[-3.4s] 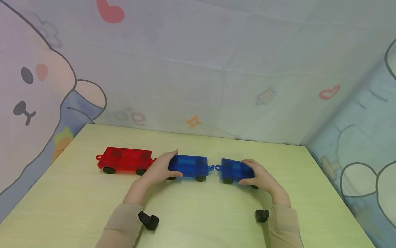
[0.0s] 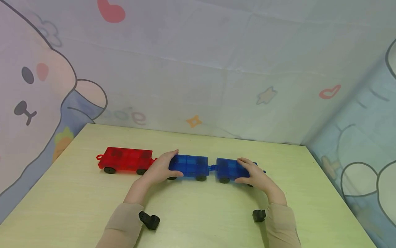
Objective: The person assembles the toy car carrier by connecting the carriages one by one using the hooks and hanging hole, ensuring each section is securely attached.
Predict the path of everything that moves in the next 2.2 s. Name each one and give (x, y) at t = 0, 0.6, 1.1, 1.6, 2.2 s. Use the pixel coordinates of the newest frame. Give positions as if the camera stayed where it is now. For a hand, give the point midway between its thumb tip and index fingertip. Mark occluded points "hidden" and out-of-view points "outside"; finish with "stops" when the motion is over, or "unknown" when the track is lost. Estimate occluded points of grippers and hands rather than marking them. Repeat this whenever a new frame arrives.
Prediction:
right hand: (232, 166) (232, 167) (230, 165) (216, 161) unknown

